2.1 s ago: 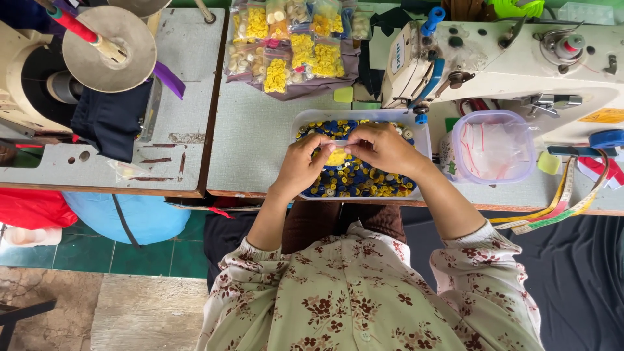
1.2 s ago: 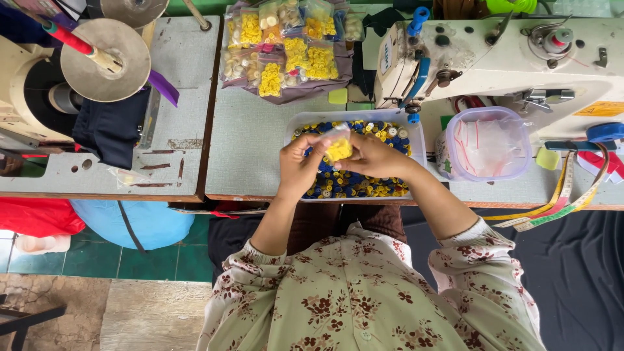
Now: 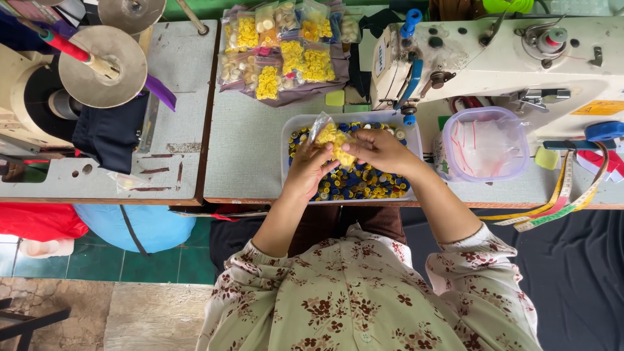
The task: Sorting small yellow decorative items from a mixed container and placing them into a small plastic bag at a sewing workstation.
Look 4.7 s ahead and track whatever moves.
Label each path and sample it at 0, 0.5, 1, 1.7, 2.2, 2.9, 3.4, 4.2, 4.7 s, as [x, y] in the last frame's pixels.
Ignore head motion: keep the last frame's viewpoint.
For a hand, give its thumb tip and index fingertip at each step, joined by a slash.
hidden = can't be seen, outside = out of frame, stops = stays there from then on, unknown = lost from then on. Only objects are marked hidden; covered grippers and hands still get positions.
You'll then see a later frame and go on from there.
small zip bag full of yellow buttons: [332, 139] [292, 104] [270, 69] [264, 71] stops
small clear zip bag: hidden hidden hidden hidden hidden [338, 158] [331, 160] [315, 151] [312, 147]
left hand: [331, 144]/[325, 132] [296, 111]/[284, 99] [268, 66]/[256, 58] [265, 135]/[262, 121] [290, 151]/[287, 137] [329, 163]/[329, 168] [330, 160]/[325, 158] [332, 159]/[316, 132] [328, 155]/[312, 131]
right hand: [347, 146]/[351, 152] [348, 157]/[346, 151] [351, 161]/[349, 153] [471, 143]/[473, 131] [498, 131]/[493, 131] [359, 158]/[362, 142] [338, 154]/[331, 156] [400, 156]/[386, 155] [375, 169]/[352, 165]

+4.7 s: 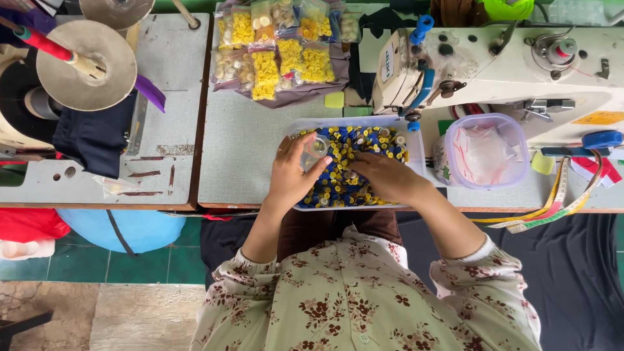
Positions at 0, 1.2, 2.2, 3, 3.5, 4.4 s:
left hand: [330, 159]/[314, 135] [335, 161]/[323, 138] stops
right hand: [375, 172]/[352, 168] [345, 133]/[337, 135] [340, 144]/[326, 146] [353, 146]/[349, 145] [346, 137]/[338, 138] [358, 145]/[352, 149]

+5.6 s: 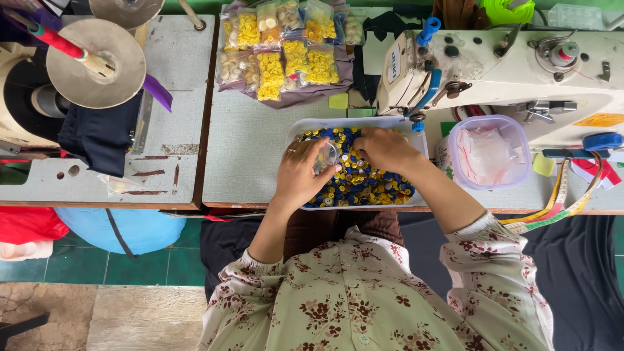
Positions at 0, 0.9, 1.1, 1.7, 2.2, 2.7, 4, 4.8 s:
right hand: [362, 151]/[356, 148] [372, 155]/[372, 158] [362, 151]/[360, 149] [365, 148]/[362, 150] [357, 152]/[356, 151] [338, 151]/[333, 153] [351, 148]/[348, 148] [356, 152]/[353, 153]

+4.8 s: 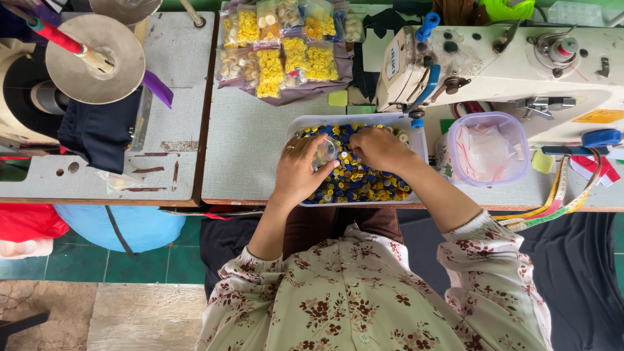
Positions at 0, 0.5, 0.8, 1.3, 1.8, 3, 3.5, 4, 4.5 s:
right hand: [356, 148]/[352, 149] [359, 148]/[356, 148] [358, 149]/[353, 153] [357, 156]/[354, 158] [338, 145]/[329, 152] [357, 154]/[349, 154] [355, 146]/[350, 150] [343, 147]/[328, 150] [349, 157]/[342, 156]

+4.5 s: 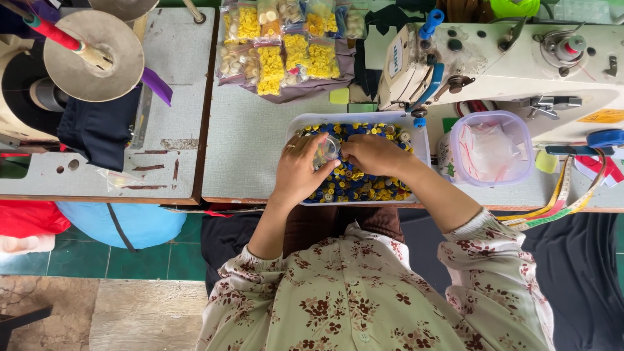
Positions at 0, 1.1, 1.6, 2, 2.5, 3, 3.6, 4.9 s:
right hand: [350, 155]/[344, 155] [364, 172]/[348, 175] [360, 143]/[351, 149] [335, 140]/[328, 141] [353, 176]/[347, 177] [363, 155]/[353, 158] [362, 152]/[361, 155] [345, 169]/[339, 171]

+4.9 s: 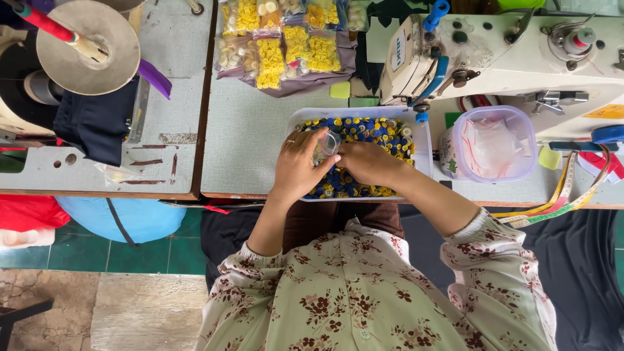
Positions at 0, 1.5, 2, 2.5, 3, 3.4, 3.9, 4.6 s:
right hand: [346, 165]/[340, 167] [357, 141]/[354, 142] [350, 122]/[344, 122] [347, 142]/[346, 145] [349, 128]/[341, 132] [344, 147]/[344, 146] [350, 125]/[344, 125] [358, 134]/[358, 138]

